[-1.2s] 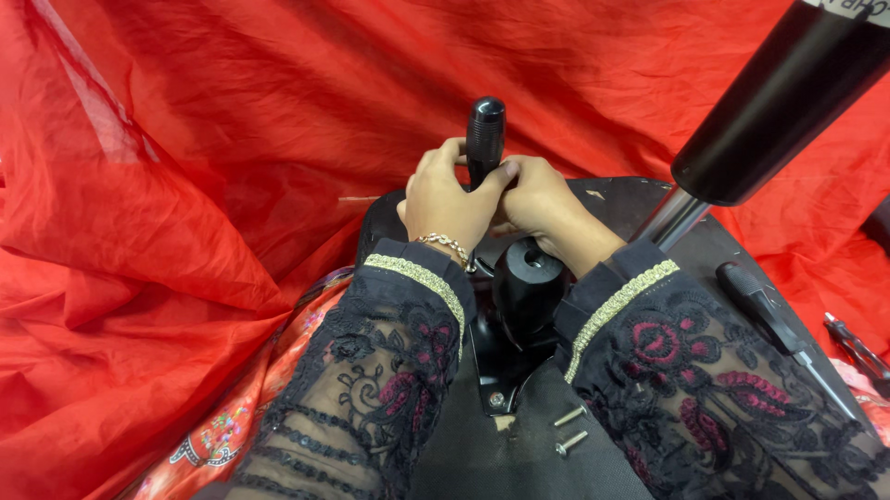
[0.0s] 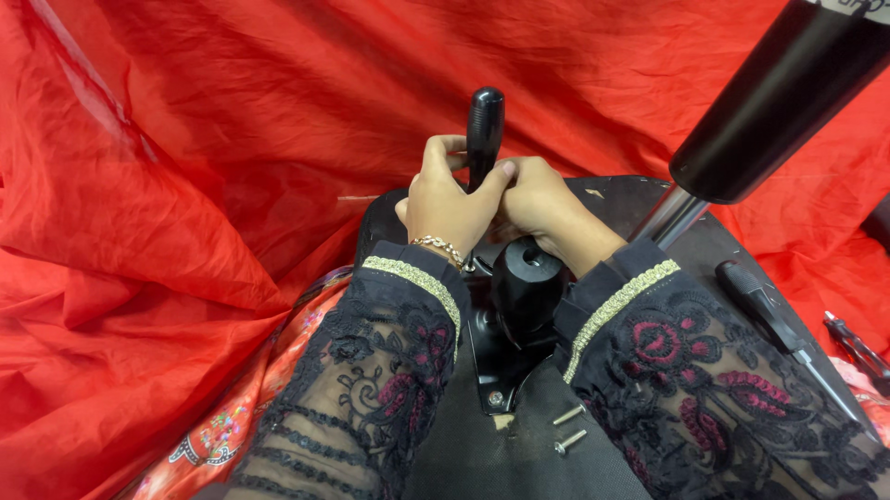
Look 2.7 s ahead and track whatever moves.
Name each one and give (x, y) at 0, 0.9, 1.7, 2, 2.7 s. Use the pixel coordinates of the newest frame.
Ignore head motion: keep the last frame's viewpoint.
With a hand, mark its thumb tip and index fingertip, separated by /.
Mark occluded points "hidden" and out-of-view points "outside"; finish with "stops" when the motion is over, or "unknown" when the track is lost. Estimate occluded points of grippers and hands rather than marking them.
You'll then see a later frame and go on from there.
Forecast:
left hand: (508, 170)/(468, 149) (509, 171)/(474, 147) (499, 161)/(470, 138) (505, 159)/(485, 142) (505, 158)/(486, 149)

